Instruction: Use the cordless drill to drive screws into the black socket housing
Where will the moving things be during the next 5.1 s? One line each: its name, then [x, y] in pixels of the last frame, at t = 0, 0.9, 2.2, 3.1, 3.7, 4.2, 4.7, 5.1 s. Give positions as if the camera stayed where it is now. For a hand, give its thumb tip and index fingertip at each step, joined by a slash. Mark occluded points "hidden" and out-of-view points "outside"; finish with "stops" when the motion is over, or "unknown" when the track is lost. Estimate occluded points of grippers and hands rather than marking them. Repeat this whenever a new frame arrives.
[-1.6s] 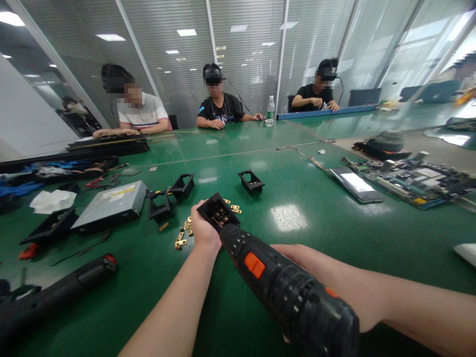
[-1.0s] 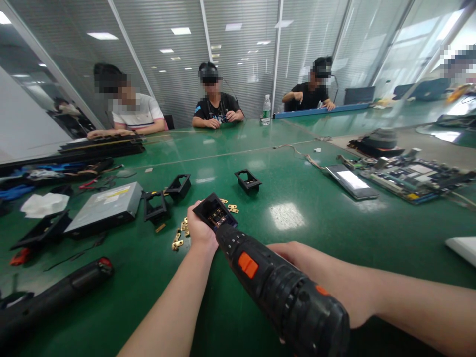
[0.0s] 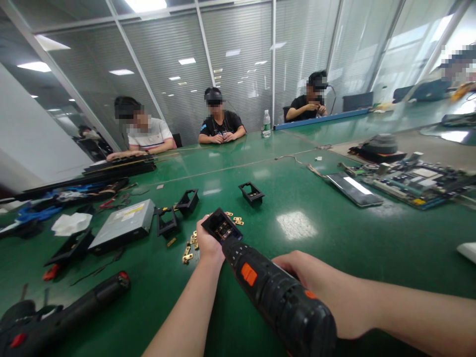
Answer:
right hand: [304, 341]/[289, 307] [297, 340]/[271, 306] [302, 343]/[266, 300] [298, 342]/[269, 304] [303, 341]/[280, 310] [307, 343]/[280, 310] [310, 348]/[285, 309] [314, 348]/[290, 307]

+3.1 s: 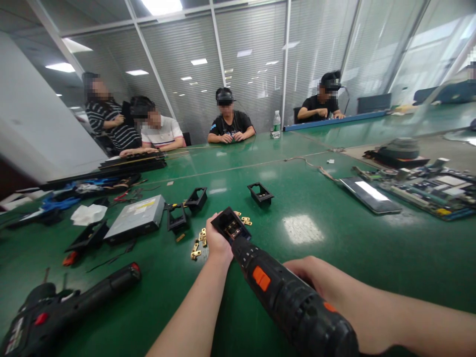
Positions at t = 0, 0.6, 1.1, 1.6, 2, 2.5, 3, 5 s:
black and orange cordless drill: [290, 300] [290, 301] [295, 300] [297, 302] [295, 300] [290, 300] [293, 299] [301, 281]
right hand: [314, 346]/[282, 305] [319, 346]/[293, 312] [324, 348]/[294, 311] [327, 353]/[300, 311] [330, 353]/[305, 309] [324, 355]/[297, 312] [324, 353]/[310, 313] [326, 340]/[315, 297]

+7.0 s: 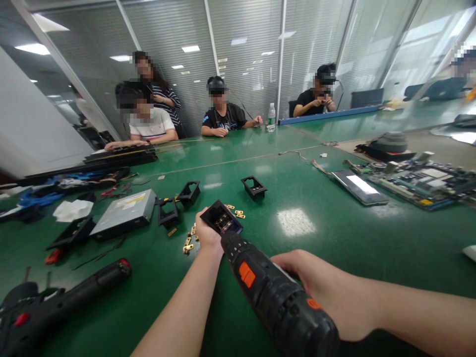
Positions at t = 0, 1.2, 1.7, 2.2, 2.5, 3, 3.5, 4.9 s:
black and orange cordless drill: [277, 296] [288, 267] [294, 261] [295, 260] [293, 261] [292, 261] [286, 279] [280, 287]
right hand: [301, 343]/[289, 304] [301, 293]/[272, 228] [293, 310]/[268, 245] [291, 290]/[284, 271] [293, 294]/[272, 251] [294, 296]/[267, 245] [283, 296]/[266, 231] [275, 304]/[259, 235]

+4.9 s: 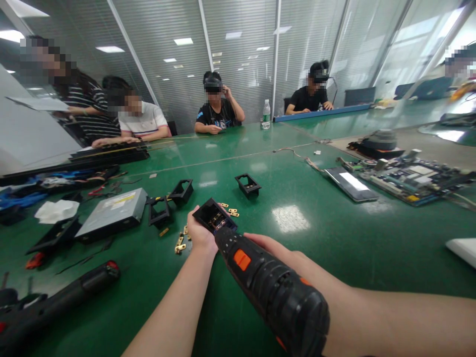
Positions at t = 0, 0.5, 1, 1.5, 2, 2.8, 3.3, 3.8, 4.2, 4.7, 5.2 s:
right hand: [264, 306]/[250, 235] [267, 317]/[250, 233] [263, 312]/[250, 234] [262, 322]/[250, 233] [283, 342]/[251, 234] [278, 333]/[252, 232] [281, 332]/[250, 234] [270, 312]/[255, 232] [273, 320]/[257, 232] [269, 303]/[258, 232] [279, 332]/[253, 232]

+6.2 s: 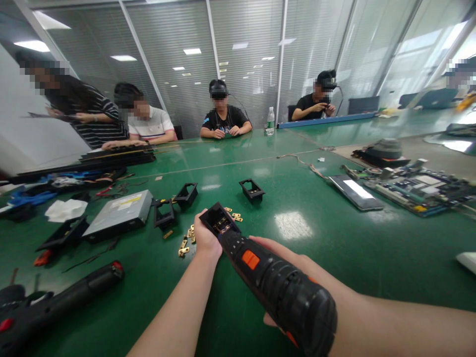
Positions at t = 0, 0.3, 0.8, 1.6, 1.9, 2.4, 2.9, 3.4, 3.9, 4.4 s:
right hand: [281, 324]/[261, 236] [283, 323]/[264, 236] [280, 322]/[260, 234] [281, 323]/[260, 236] [279, 318]/[258, 235] [279, 325]/[258, 236] [283, 327]/[261, 236] [280, 325]/[258, 235] [280, 320]/[259, 236] [280, 314]/[258, 235]

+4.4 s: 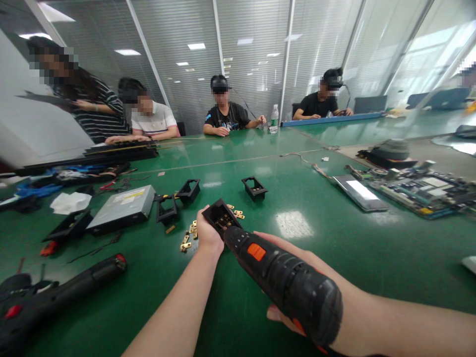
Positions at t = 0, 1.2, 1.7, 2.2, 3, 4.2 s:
right hand: [282, 309]/[262, 231] [283, 319]/[260, 229] [284, 322]/[260, 232] [281, 320]/[260, 230] [280, 312]/[259, 230] [281, 317]/[262, 229]

